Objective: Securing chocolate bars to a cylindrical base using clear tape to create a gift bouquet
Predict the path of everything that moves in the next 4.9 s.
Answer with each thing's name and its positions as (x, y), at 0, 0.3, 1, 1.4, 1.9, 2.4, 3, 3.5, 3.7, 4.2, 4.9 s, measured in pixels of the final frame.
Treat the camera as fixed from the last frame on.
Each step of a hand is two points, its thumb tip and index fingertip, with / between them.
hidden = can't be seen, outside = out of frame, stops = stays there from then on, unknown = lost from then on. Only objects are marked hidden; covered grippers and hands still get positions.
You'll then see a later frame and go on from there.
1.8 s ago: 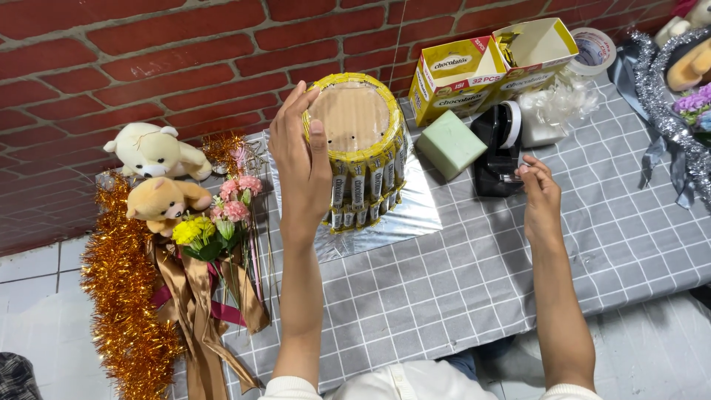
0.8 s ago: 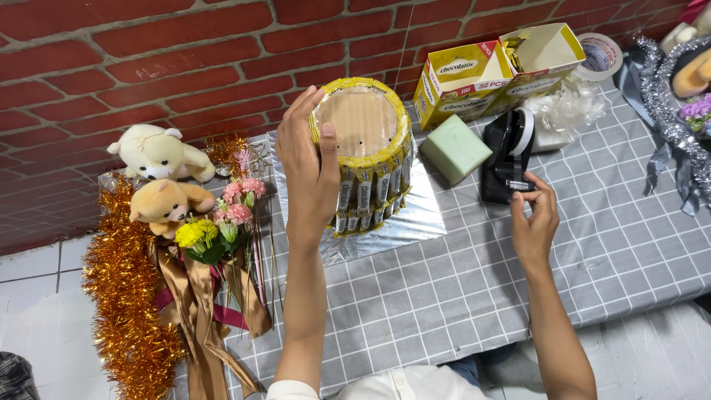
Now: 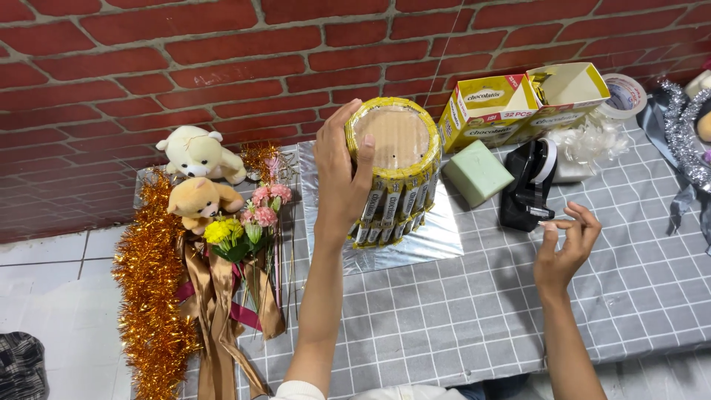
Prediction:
piece of clear tape: (544, 223) (512, 183) (398, 90) (394, 92) (393, 94) (394, 95) hidden hidden hidden hidden hidden
piece of clear tape: hidden hidden hidden hidden hidden hidden hidden hidden hidden (541, 195) (536, 220)
right hand: (555, 224)/(546, 225) (523, 182)/(517, 182) (399, 93)/(400, 87) (395, 100)/(397, 92) (394, 102)/(395, 90) (392, 102)/(388, 76) (429, 74)/(394, 84) (505, 177)/(493, 163) (539, 189)/(533, 175) (541, 199)/(538, 204) (532, 224)/(538, 229)

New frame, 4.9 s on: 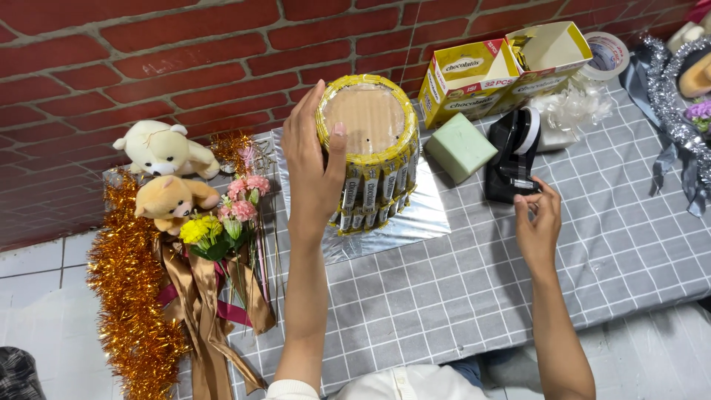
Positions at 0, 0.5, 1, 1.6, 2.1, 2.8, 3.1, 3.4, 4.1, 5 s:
piece of clear tape: (522, 193) (485, 136) (334, 66) (332, 77) (331, 81) (329, 84) (333, 82) hidden hidden hidden
piece of clear tape: hidden hidden hidden hidden hidden hidden hidden hidden (534, 170) (519, 190)
left hand: (338, 128)/(322, 84) (322, 126)/(315, 83) (342, 127)/(315, 80) (341, 128)/(318, 81) (343, 129)/(319, 82) (342, 127)/(313, 80) (344, 128)/(315, 75) (342, 128)/(320, 84) stops
right hand: (518, 197)/(524, 201) (493, 137)/(485, 138) (337, 70)/(338, 77) (336, 79)/(336, 80) (337, 89)/(333, 78) (334, 87)/(325, 82) (335, 66)/(330, 79) (433, 14)/(406, 2) (540, 170)/(535, 166) (518, 192)/(517, 195)

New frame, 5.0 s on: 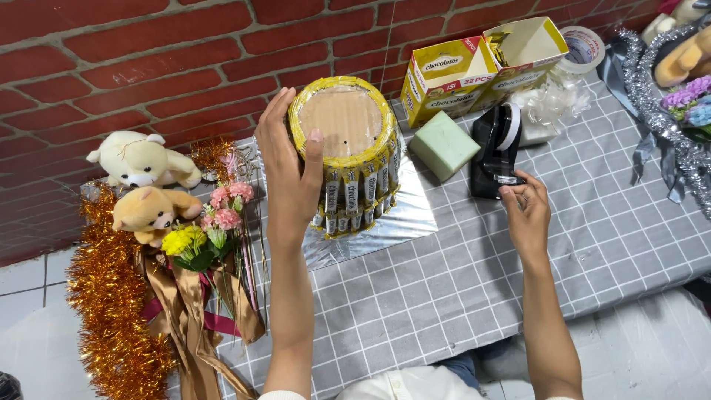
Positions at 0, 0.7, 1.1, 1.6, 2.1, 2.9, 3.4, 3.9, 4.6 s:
piece of clear tape: (505, 186) (477, 145) (313, 84) (297, 88) (295, 91) (292, 96) hidden hidden hidden
left hand: (315, 133)/(293, 93) (318, 133)/(288, 98) (316, 138)/(285, 95) (320, 130)/(290, 101) (320, 130)/(290, 102) (318, 135)/(265, 95) (318, 133)/(293, 94) (306, 140)/(286, 100) (301, 140)/(292, 107)
right hand: (504, 187)/(504, 190) (486, 143)/(477, 145) (319, 79)/(312, 84) (300, 81)/(296, 86) (296, 87)/(293, 88) (299, 96)/(285, 93) (350, 18)/(320, 5) (504, 132)/(489, 123) (515, 164)/(509, 170)

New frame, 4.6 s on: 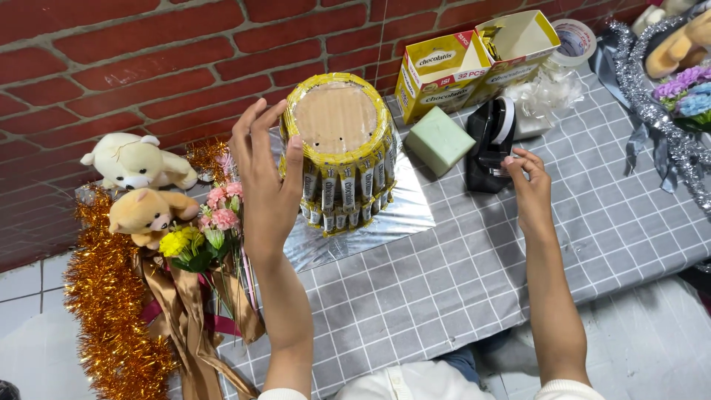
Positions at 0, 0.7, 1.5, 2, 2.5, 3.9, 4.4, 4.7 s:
piece of clear tape: (507, 160) (501, 184) (470, 179) (333, 100) (280, 103) (281, 104) hidden hidden
left hand: (294, 138)/(285, 106) (292, 138)/(284, 106) (263, 140)/(266, 108) (270, 129)/(268, 103) (262, 110)/(278, 117) (277, 106)/(272, 127) (265, 116)/(275, 96) (283, 118)/(296, 112)
right hand: (509, 159)/(503, 164) (500, 185)/(503, 191) (481, 163)/(480, 162) (334, 89)/(310, 47) (285, 92)/(275, 70) (285, 98)/(281, 76) (297, 79)/(285, 61) (392, 81)/(381, 65)

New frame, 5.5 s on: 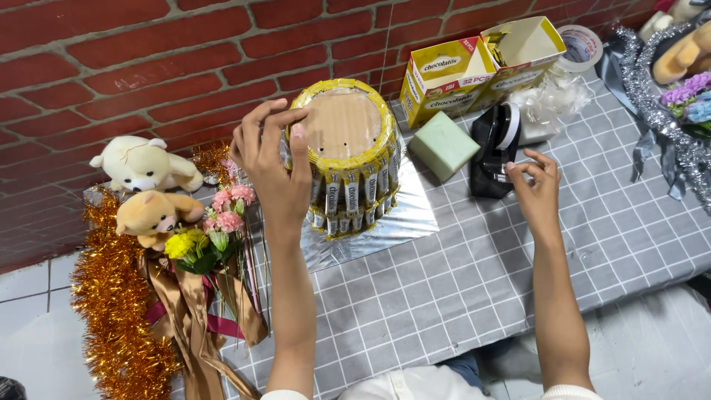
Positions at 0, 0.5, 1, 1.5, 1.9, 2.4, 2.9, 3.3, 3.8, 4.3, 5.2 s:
piece of clear tape: (508, 166) (506, 187) (517, 188) (471, 172) (354, 132) (286, 127) (287, 125) (288, 127) hidden hidden hidden
left hand: (297, 128)/(306, 116) (298, 133)/(303, 115) (292, 134)/(295, 112) (271, 143)/(293, 126) (259, 151)/(274, 129) (273, 127)/(282, 138) (276, 125)/(277, 151) (284, 131)/(282, 150) (276, 138)/(273, 140) (295, 151)/(273, 116) (295, 155)/(264, 116)
right hand: (509, 167)/(507, 176) (508, 189)/(503, 196) (518, 189)/(519, 193) (489, 151)/(495, 116) (346, 119)/(326, 77) (287, 128)/(270, 103) (295, 120)/(279, 101) (298, 117)/(284, 91) (319, 114)/(296, 87) (457, 137)/(445, 127) (513, 170)/(511, 170)

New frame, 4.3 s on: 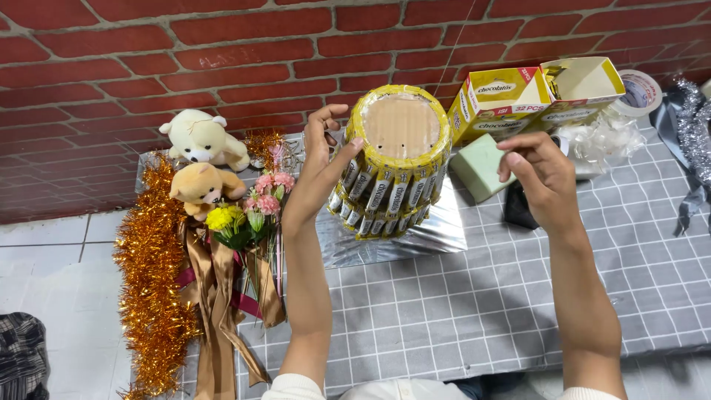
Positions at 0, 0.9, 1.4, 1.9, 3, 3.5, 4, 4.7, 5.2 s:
piece of clear tape: hidden (549, 200) (555, 202) (545, 216) (433, 159) (365, 145) (361, 142) (354, 143) (354, 144)
left hand: (360, 142)/(342, 108) (359, 146)/(332, 107) (358, 143)/(328, 107) (360, 145)/(330, 109) (345, 143)/(351, 129) (362, 150)/(363, 156) (358, 153)/(360, 160) (347, 154)/(347, 164) (352, 152)/(347, 163)
right hand: (511, 155)/(500, 144) (555, 200)/(552, 201) (559, 202)/(552, 211) (544, 219)/(540, 225) (486, 197)/(438, 162) (408, 172)/(373, 143) (366, 134)/(368, 122) (362, 133)/(372, 142) (367, 139)/(379, 140)

